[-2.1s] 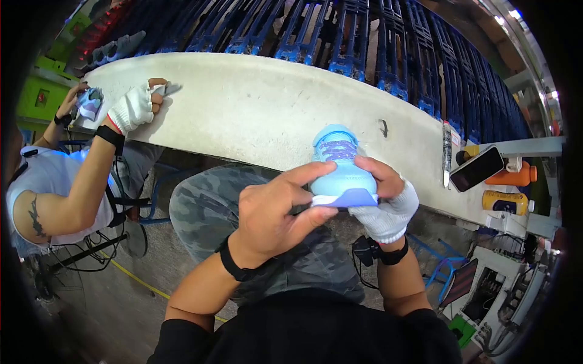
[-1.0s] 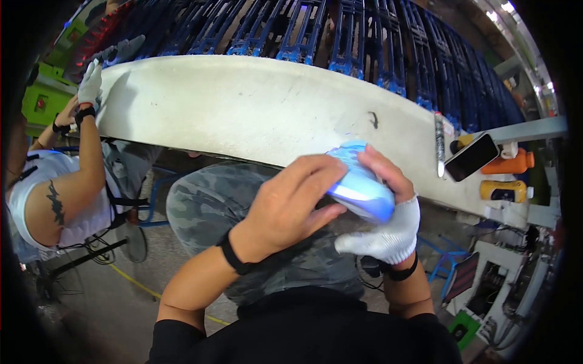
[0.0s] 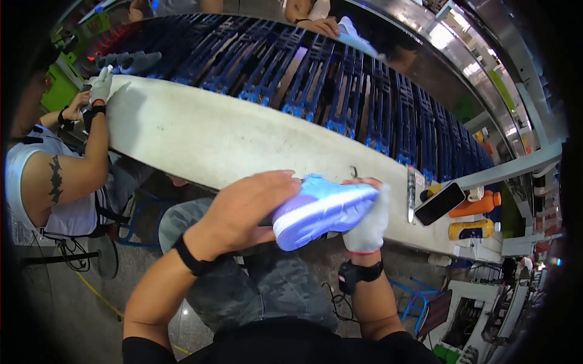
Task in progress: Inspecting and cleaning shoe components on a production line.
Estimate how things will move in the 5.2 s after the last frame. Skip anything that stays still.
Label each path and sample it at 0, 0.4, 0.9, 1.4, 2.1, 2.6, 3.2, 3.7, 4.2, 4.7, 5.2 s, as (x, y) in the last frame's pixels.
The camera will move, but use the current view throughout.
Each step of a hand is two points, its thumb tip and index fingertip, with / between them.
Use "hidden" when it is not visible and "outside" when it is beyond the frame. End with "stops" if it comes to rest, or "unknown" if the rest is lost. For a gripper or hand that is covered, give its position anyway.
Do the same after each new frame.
light blue and purple sneaker: (323, 207) (312, 160) (336, 165) (315, 196) (276, 213) (353, 171) hidden hidden hidden hidden hidden
left hand: (287, 225)/(299, 188) (299, 193)/(299, 139) (327, 188)/(323, 147) (291, 223)/(317, 172) (273, 245)/(253, 203) (232, 131)/(227, 139) (224, 132)/(218, 140) (225, 135)/(216, 141) (221, 138)/(212, 145) (217, 139)/(209, 148) (211, 136)/(202, 146)
right hand: (384, 188)/(361, 180) (320, 153)/(326, 127) (370, 154)/(345, 134) (321, 231)/(336, 175) (298, 236)/(320, 199) (373, 212)/(399, 180) unknown

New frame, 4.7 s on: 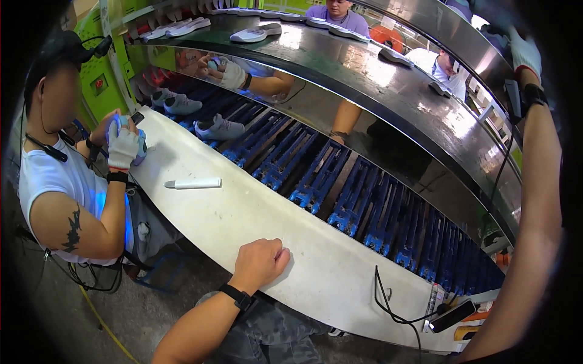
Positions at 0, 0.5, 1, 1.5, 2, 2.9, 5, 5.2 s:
left hand: (286, 251)/(275, 257) (280, 247)/(269, 253) (275, 243)/(263, 247) (272, 240)/(261, 246) (270, 238)/(258, 244) (268, 236)/(257, 241) (271, 230)/(262, 232) (270, 229)/(262, 232)

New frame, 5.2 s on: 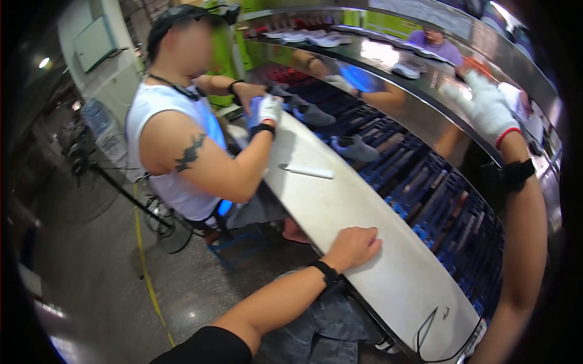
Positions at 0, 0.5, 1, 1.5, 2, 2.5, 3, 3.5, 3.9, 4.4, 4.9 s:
light blue sneaker upper: (355, 148) (355, 148) (355, 148) (363, 148) (410, 176) (404, 293) hidden outside outside outside (431, 360)
white and purple shoe sole: (408, 68) (410, 71) (493, 136) (484, 123) (484, 119) (522, 316) hidden outside outside outside (397, 363)
left hand: (378, 240)/(368, 242) (381, 242)/(371, 244) (385, 237)/(374, 238) (350, 153)/(353, 129) (387, 186)/(391, 169) (400, 278)/(416, 258) (453, 347)/(479, 330) outside outside outside/(401, 361) outside/(413, 336)
right hand: (447, 89)/(462, 72) (394, 89)/(417, 79) (513, 165)/(520, 149) (486, 151)/(501, 134) (486, 152)/(497, 137) unknown

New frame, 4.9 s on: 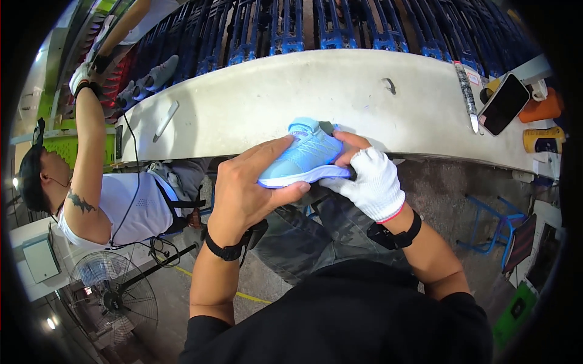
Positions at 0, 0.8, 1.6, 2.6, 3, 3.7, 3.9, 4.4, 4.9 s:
light blue sneaker upper: (305, 152) (341, 165) (286, 139) (358, 115) (310, 159) (306, 145) outside hidden hidden
white and purple shoe sole: (306, 177) (378, 188) (344, 119) (393, 115) (331, 179) (341, 158) (386, 48) hidden hidden
left hand: (307, 187)/(290, 140) (359, 192)/(344, 182) (317, 157)/(306, 104) (374, 137)/(359, 93) (337, 201)/(306, 144) (327, 188)/(297, 139) (259, 118)/(239, 92) (241, 128)/(229, 106) (235, 126)/(224, 106)
right hand: (327, 184)/(338, 160) (361, 213)/(374, 162) (329, 152)/(331, 81) (395, 74)/(366, 52) (351, 157)/(349, 132) (378, 154)/(378, 104) (437, 68)/outside unknown

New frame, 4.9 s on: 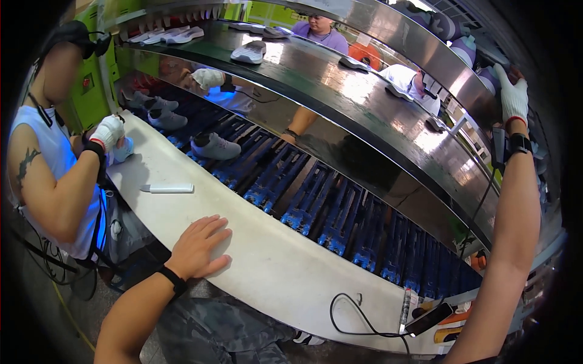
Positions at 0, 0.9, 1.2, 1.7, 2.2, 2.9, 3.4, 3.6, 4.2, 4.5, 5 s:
light blue sneaker upper: (216, 147) (216, 147) (216, 147) (216, 147) (216, 147) (216, 147) (216, 147) (216, 147) (216, 147) (223, 151) (248, 146)
white and purple shoe sole: (249, 52) (249, 52) (249, 52) (249, 52) (249, 52) (249, 52) (249, 52) (249, 52) (293, 73) (400, 144) hidden
right hand: (498, 62)/(511, 68) (477, 61)/(495, 69) (475, 58)/(491, 63) (473, 55)/(489, 62) (471, 51)/(485, 58) (463, 49)/(476, 52) (394, 95)/(407, 83) (288, 103)/(303, 91) (304, 108)/(328, 103) (413, 181)/(435, 157) (415, 158)/(430, 149)

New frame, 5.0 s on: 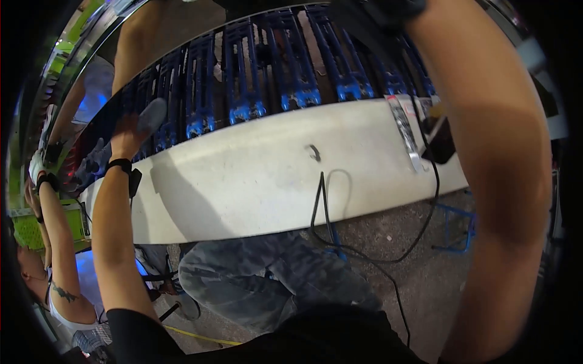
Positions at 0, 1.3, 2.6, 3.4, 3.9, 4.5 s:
light blue sneaker upper: (148, 121) (308, 237) (312, 235) (293, 232) (337, 224) (342, 227)
white and purple shoe sole: hidden (372, 232) (318, 268) (298, 269) (351, 261) (341, 263)
left hand: (142, 140)/(134, 125) (308, 254)/(312, 243) (318, 266)/(292, 266) (299, 272)/(284, 243) (346, 252)/(333, 253) (320, 244)/(313, 233)
right hand: (198, 1)/outside (388, 228)/(389, 205) (318, 261)/(338, 245) (315, 242)/(319, 222) (346, 264)/(352, 221) (354, 267)/(361, 239)

